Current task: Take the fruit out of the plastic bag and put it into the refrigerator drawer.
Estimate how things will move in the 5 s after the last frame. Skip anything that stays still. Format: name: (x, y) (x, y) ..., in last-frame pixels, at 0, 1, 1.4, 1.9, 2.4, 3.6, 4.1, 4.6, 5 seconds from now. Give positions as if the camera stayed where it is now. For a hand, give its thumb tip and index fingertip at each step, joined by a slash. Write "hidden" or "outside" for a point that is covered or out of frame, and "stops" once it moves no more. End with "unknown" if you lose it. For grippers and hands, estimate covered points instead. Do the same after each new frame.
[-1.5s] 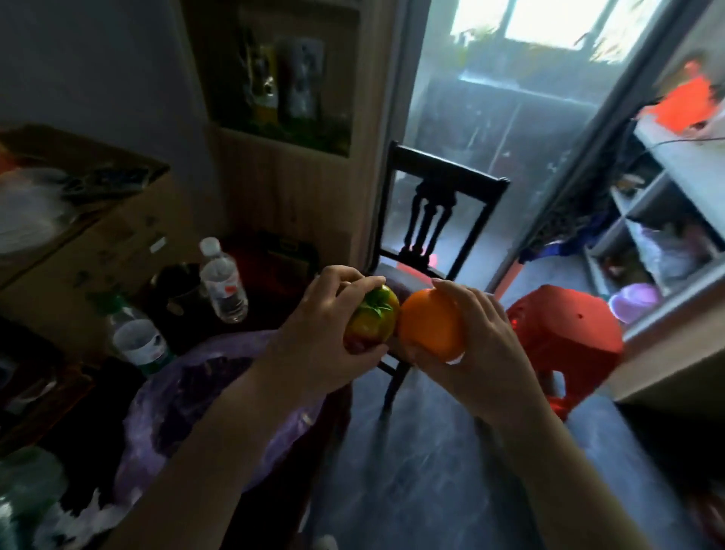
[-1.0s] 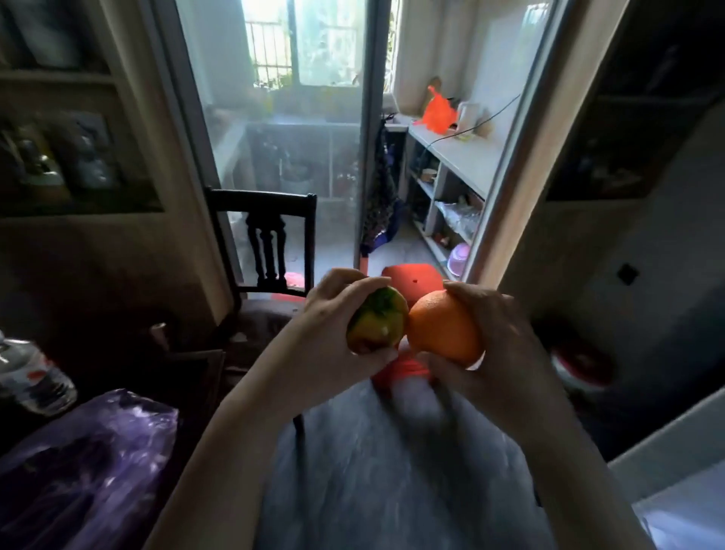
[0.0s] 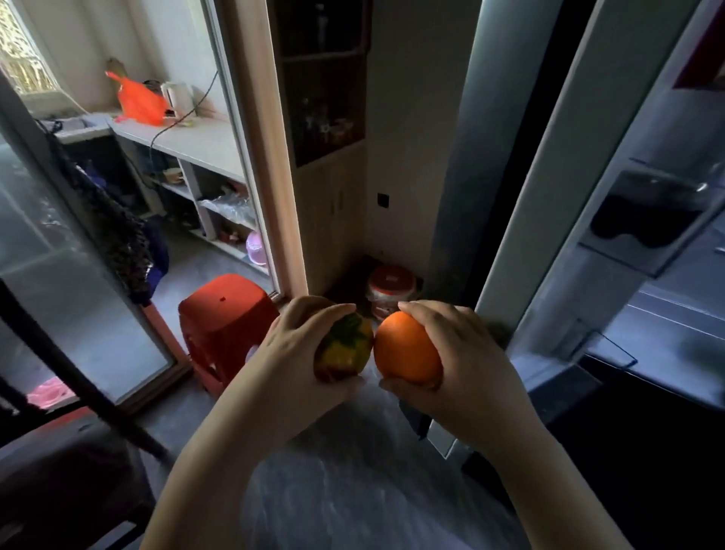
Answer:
green-red tomato: (343, 347) outside outside outside outside outside outside outside outside
large orange: (408, 350) outside outside outside outside hidden hidden outside outside
left hand: (362, 381)/(357, 302) outside outside outside outside outside outside outside outside
right hand: (377, 384)/(397, 301) outside outside outside outside unknown

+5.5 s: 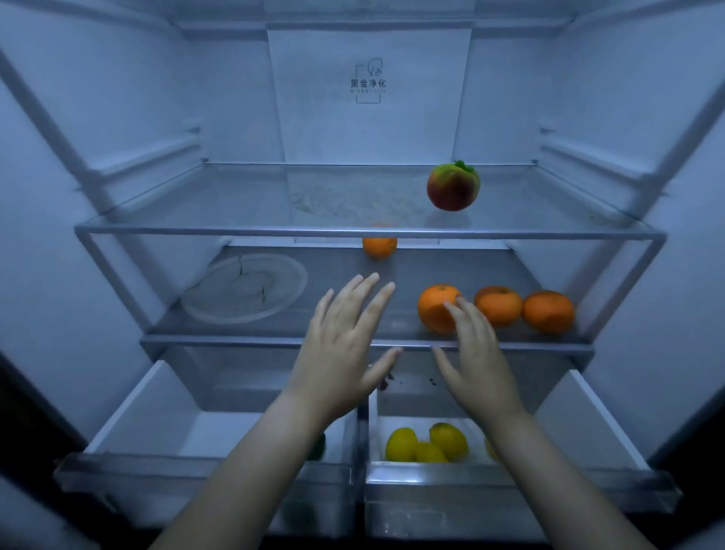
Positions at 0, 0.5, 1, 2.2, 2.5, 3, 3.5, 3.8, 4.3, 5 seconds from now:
clear plastic fridge drawer: (221, 454) (221, 454) (222, 453) (236, 424) (240, 415) (248, 403) (258, 382) (258, 381) (261, 381) (284, 367)
clear plastic fridge drawer: (510, 465) (510, 465) (507, 457) (507, 436) (505, 418) (499, 404) (500, 401) (497, 399) (490, 394) (423, 342)
left hand: (397, 344)/(386, 285) (335, 456)/(324, 406) (326, 501)/(331, 451) (333, 437)/(334, 404) (338, 422)/(338, 390) (341, 397)/(341, 363) (345, 399)/(339, 356) (344, 411)/(336, 368) (340, 413)/(334, 370) (221, 516)/(193, 468)
right hand: (433, 348)/(446, 305) (387, 451)/(396, 402) (396, 501)/(391, 464) (377, 457)/(381, 434) (380, 431)/(384, 408) (381, 390)/(384, 372) (394, 410)/(399, 372) (411, 410)/(400, 365) (399, 409)/(392, 364) (277, 484)/(276, 438)

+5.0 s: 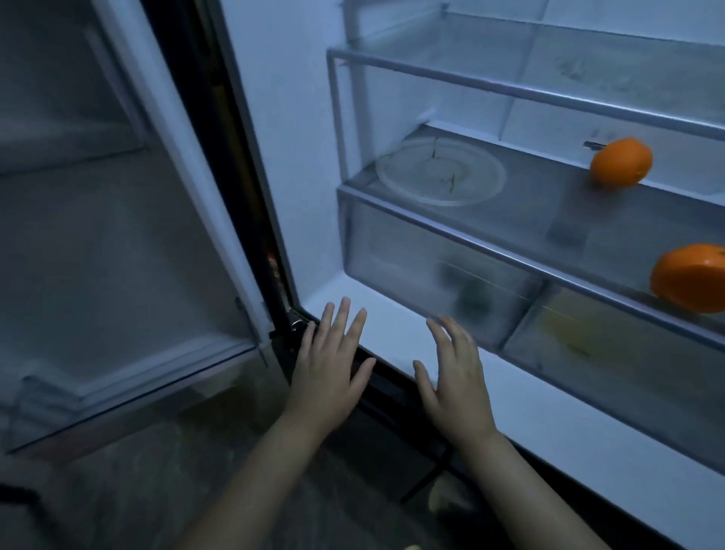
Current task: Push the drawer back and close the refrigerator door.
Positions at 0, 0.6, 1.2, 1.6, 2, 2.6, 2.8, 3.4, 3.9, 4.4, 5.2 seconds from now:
black fridge door: (113, 227) (113, 227) (155, 213) (132, 259) (151, 295) (190, 299) (160, 314) (170, 305) (272, 284) (356, 256) (375, 207)
left hand: (370, 356)/(359, 309) (111, 455)/(102, 407) (75, 516)/(57, 451) outside/(94, 495) outside/(202, 545) outside/(306, 549) outside outside outside outside (414, 496)/(450, 434)
right hand: (420, 359)/(430, 322) (175, 438)/(174, 388) (115, 480)/(95, 423) (150, 500)/(141, 442) (245, 516)/(236, 468) (331, 502)/(308, 447) outside/(297, 523) outside/(318, 543) outside/(377, 493) outside/(418, 522) (456, 468)/(495, 423)

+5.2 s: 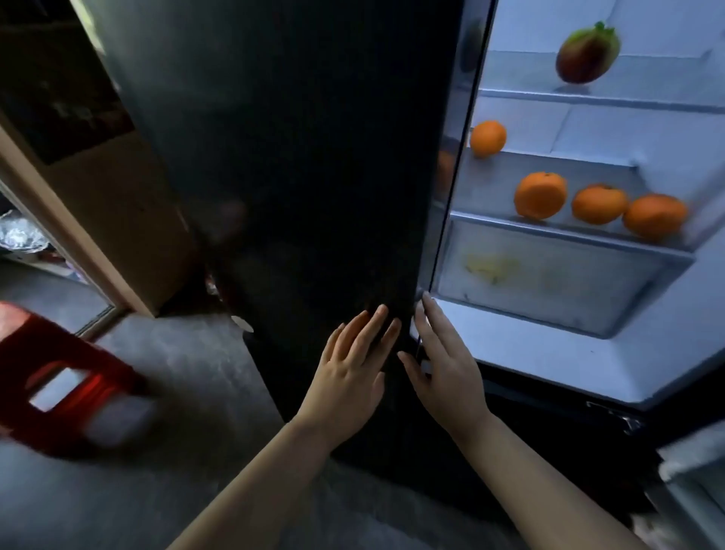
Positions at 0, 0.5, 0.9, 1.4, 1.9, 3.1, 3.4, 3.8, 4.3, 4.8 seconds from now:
black fridge door: (306, 181) (322, 182) (325, 187) (384, 262) stops
black fridge door: (697, 488) (697, 488) (697, 488) (697, 488) hidden outside outside outside outside outside
left hand: (379, 380)/(392, 320) (391, 350)/(405, 299) (419, 364)/(429, 309) outside outside outside (559, 549)/(626, 532) outside outside (433, 543)/(487, 505)
right hand: (403, 347)/(419, 302) (420, 315)/(437, 274) (445, 345)/(464, 316) outside outside outside outside outside outside outside

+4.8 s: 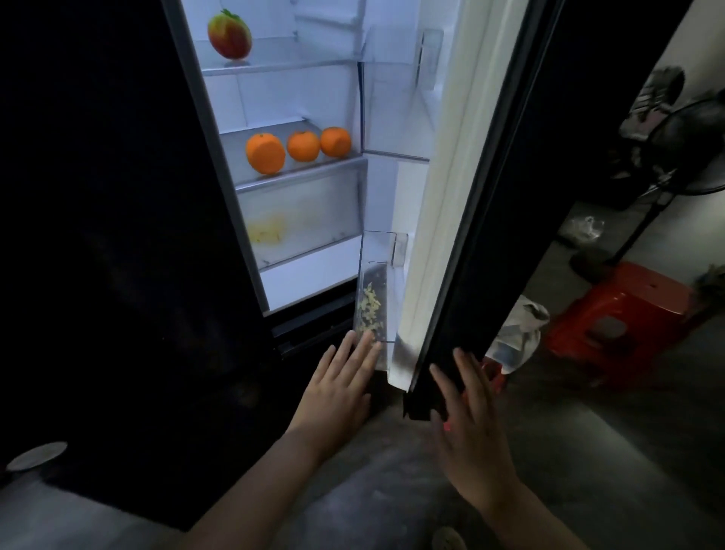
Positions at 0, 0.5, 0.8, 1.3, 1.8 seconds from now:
black fridge door: (464, 198) (397, 190) (375, 176) (377, 122) (361, 84)
left hand: (365, 395)/(373, 343) (349, 392)/(362, 342) (334, 352)/(340, 314) (291, 298)/(308, 247) (242, 259)/(238, 201)
right hand: (435, 405)/(437, 363) (391, 386)/(387, 338) (366, 348)/(356, 300) (334, 274)/(340, 216) (302, 255)/(284, 200)

